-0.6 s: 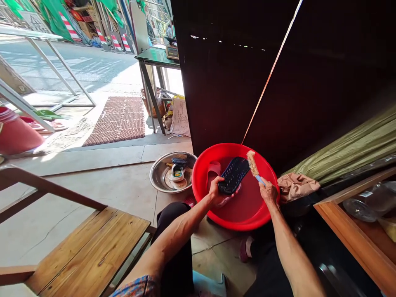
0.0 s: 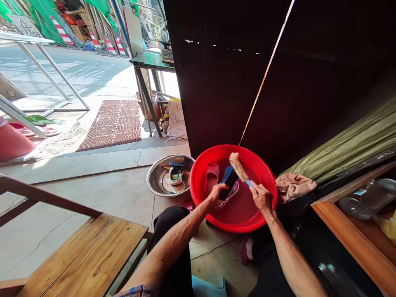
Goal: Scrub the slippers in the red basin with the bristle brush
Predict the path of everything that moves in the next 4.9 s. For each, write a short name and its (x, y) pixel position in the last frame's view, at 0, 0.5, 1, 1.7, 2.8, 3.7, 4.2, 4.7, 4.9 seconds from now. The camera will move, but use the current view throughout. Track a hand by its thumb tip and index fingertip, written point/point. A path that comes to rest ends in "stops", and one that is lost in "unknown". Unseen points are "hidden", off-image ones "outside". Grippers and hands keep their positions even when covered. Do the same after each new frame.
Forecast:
dark blue slipper: (227, 181) (232, 179) (233, 182) (229, 189) (228, 178) (228, 176) (226, 184) (222, 173) (223, 188)
bristle brush with blue handle: (241, 172) (234, 175) (253, 177) (240, 180) (239, 181) (236, 179) (241, 178) (246, 177) (252, 175)
left hand: (227, 186)/(229, 188) (225, 196)/(223, 180) (222, 199)/(228, 180) (227, 201)/(231, 187) (223, 195)/(220, 179) (226, 186)/(227, 185) (225, 186)/(225, 185) (222, 184)/(220, 179) (229, 206)/(228, 198)

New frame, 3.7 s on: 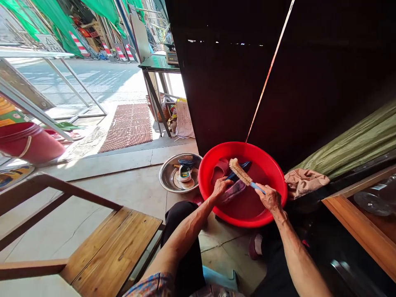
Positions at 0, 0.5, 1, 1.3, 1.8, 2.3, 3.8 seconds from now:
dark blue slipper: (236, 173) (234, 181) (230, 171) (230, 185) (234, 195) (227, 170) hidden
bristle brush with blue handle: (243, 176) (249, 175) (254, 174) (260, 172) (259, 168) (251, 171) (255, 169)
left hand: (233, 183)/(235, 182) (233, 183)/(233, 182) (229, 181)/(228, 177) (237, 203)/(236, 194) (237, 189)/(242, 176) (222, 164)/(217, 167) unknown

